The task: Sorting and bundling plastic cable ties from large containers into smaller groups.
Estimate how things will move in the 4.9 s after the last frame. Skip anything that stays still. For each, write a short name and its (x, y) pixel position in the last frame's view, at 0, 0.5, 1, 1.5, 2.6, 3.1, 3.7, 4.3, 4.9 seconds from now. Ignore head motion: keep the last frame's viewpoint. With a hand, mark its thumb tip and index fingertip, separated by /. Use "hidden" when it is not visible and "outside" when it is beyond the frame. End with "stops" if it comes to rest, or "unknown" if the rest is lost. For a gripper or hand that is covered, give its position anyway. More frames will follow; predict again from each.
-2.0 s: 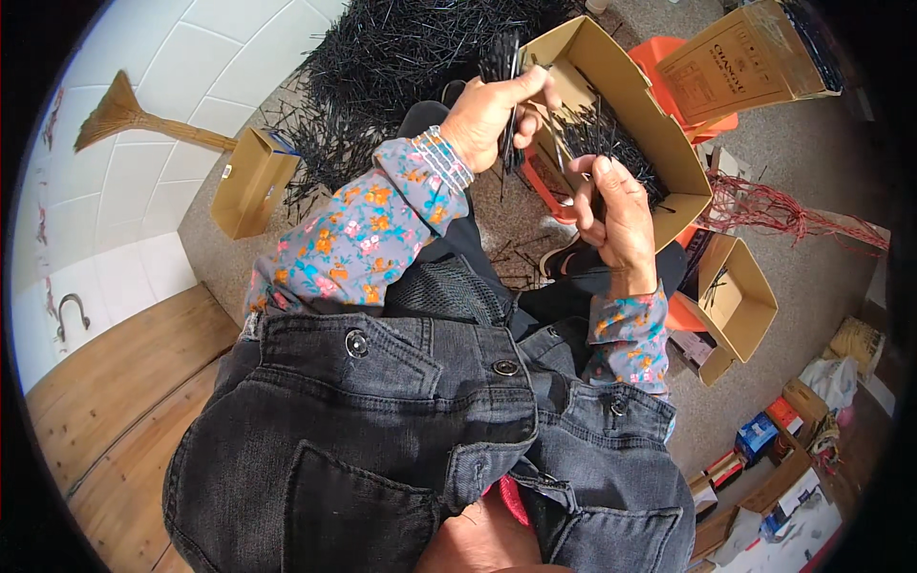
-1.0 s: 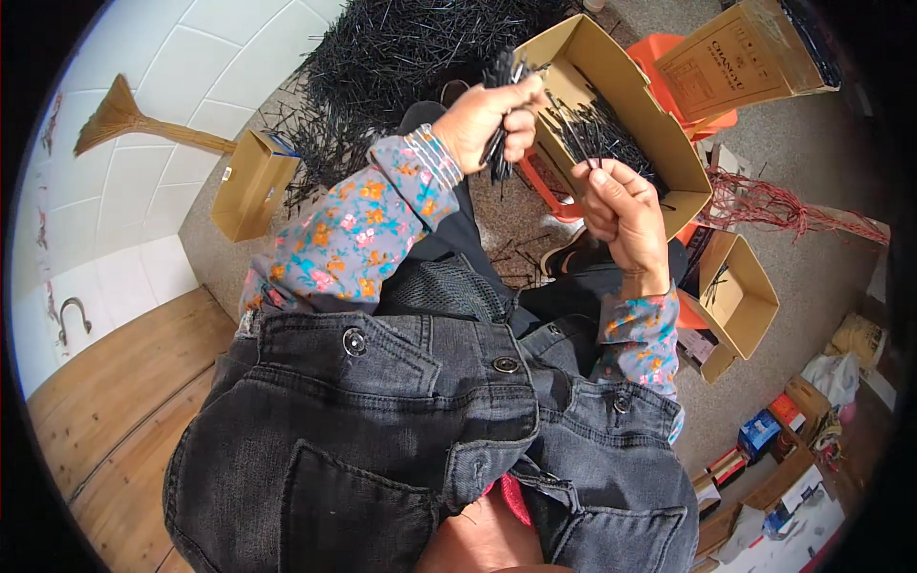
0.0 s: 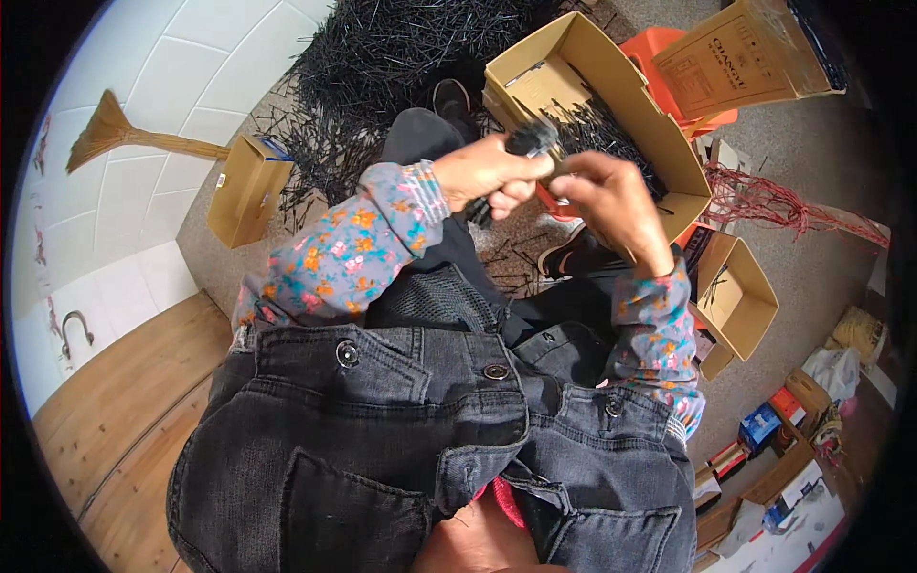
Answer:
thick aligned bundle of black cable ties: (507, 170) (437, 139) (436, 135) (463, 119) (488, 102) (520, 127) (517, 153) (514, 158) (517, 171)
few loose black cable ties: hidden (534, 121) (552, 113) (604, 86) (600, 181) (583, 196) (593, 179) (594, 195) (553, 195)
left hand: (545, 167)/(541, 181) (449, 129)/(456, 140) (453, 127)/(451, 142) (497, 109)/(496, 119) (523, 66)/(538, 87) (565, 111)/(565, 133) (562, 139)/(566, 159) (561, 158)/(556, 166) (571, 175)/(567, 176)
right hand: (567, 181)/(568, 179) (545, 136)/(551, 136) (557, 133)/(566, 133) (607, 113)/(613, 112) (604, 208)/(611, 208) (608, 177)/(602, 177) (635, 160)/(622, 157) (652, 165)/(643, 139) (597, 168)/(594, 170)

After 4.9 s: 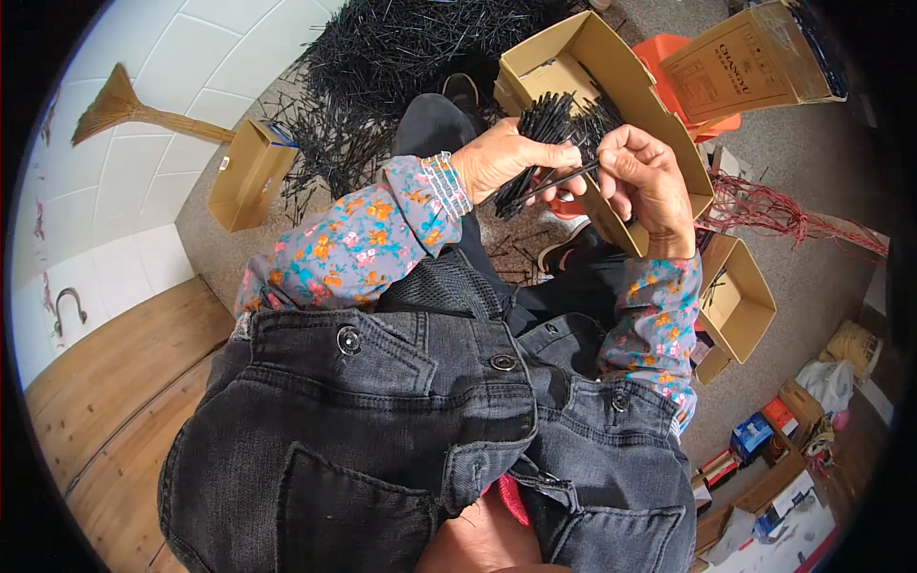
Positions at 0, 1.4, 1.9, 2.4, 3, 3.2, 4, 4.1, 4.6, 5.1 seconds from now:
thick aligned bundle of black cable ties: (530, 152) (542, 117) (547, 122) (571, 151) (728, 300) (702, 299) (719, 286) stops
left hand: (583, 158)/(578, 160) (562, 89)/(582, 101) (582, 108)/(590, 108) (615, 171)/(618, 166) (478, 121)/(479, 108) (485, 133)/(488, 118) (494, 140)/(480, 128) (490, 140)/(476, 130) (489, 139)/(473, 133) (491, 140)/(472, 136)
right hand: (607, 153)/(604, 156) (582, 182)/(590, 164) (620, 139)/(561, 121) (572, 204)/(566, 204) (723, 313)/(722, 320) (702, 309)/(703, 311) (632, 142)/(637, 144) (617, 134)/(626, 135) (603, 141)/(620, 138) (603, 146)/(609, 135)

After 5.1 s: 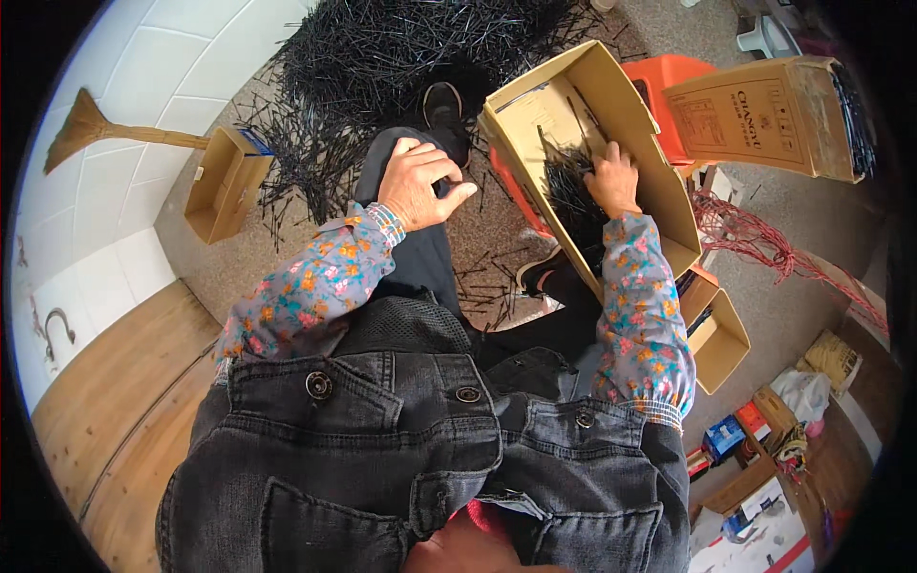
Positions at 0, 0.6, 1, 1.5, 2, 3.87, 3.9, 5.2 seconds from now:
fanned handful of black cable ties: (585, 166) (585, 237) (578, 246) (575, 216) (578, 244) (608, 261) (607, 262) (603, 280)
left hand: (470, 190)/(450, 185) (593, 219)/(588, 260) (592, 274)/(588, 295) (573, 242)/(589, 258) (577, 289)/(589, 282) (606, 251)/(604, 245) (605, 250)/(604, 244) (593, 211)/(600, 223)
right hand: (591, 178)/(599, 166) (611, 222)/(607, 206) (625, 222)/(627, 213) (666, 205)/(660, 181) (641, 195)/(621, 183) (591, 258)/(571, 253) (592, 259)/(571, 254) (589, 277)/(557, 272)

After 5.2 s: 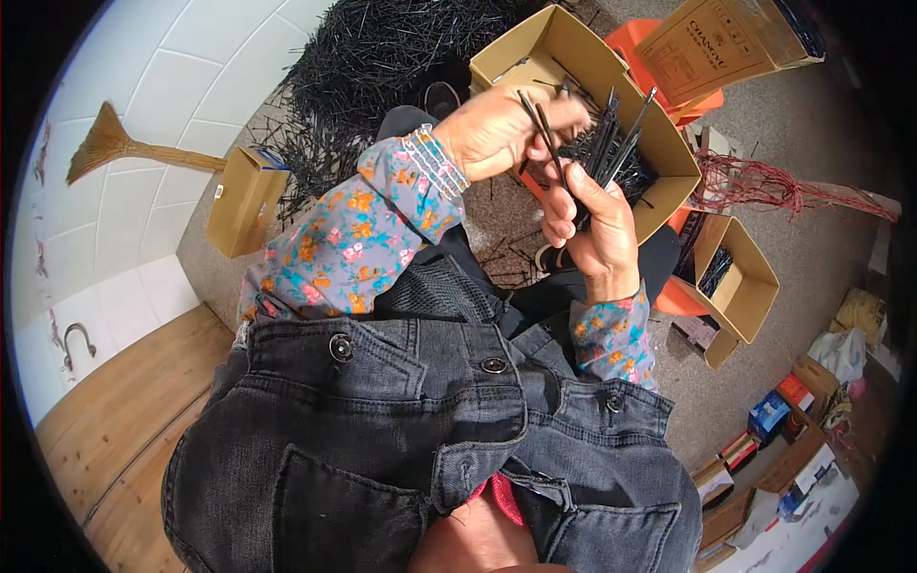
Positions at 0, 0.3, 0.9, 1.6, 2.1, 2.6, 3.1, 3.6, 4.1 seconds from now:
thin bundle of black cable ties: hidden (492, 50) (519, 116) (458, 70) (507, 111) (507, 109) (481, 95) (487, 95) (445, 42)
left hand: (565, 103)/(577, 117) (543, 52)/(537, 56) (570, 120)/(566, 127) (479, 29)/(499, 49) (547, 73)/(568, 100) (569, 123)/(567, 117) (551, 114)/(559, 112) (551, 122)/(562, 113) (514, 32)/(522, 49)
right hand: (580, 165)/(550, 171) (563, 164)/(545, 163) (566, 165)/(553, 170) (579, 167)/(551, 161) (569, 175)/(539, 175) (548, 183)/(527, 177) (571, 173)/(546, 168) (578, 167)/(554, 165) (576, 167)/(557, 169)

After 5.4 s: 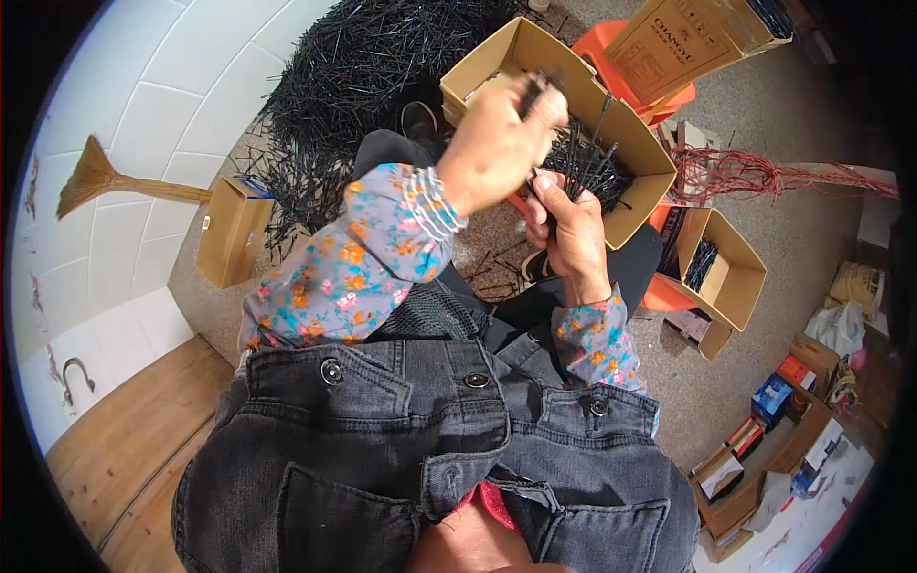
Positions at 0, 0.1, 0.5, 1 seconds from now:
thin bundle of black cable ties: (521, 117) (545, 142) (556, 141) (445, 89)
left hand: (558, 101)/(555, 120) (579, 138)/(566, 144) (590, 159)/(575, 149) (477, 45)/(498, 58)
right hand: (544, 178)/(533, 186) (542, 180)/(531, 193) (542, 176)/(540, 200) (568, 174)/(549, 173)

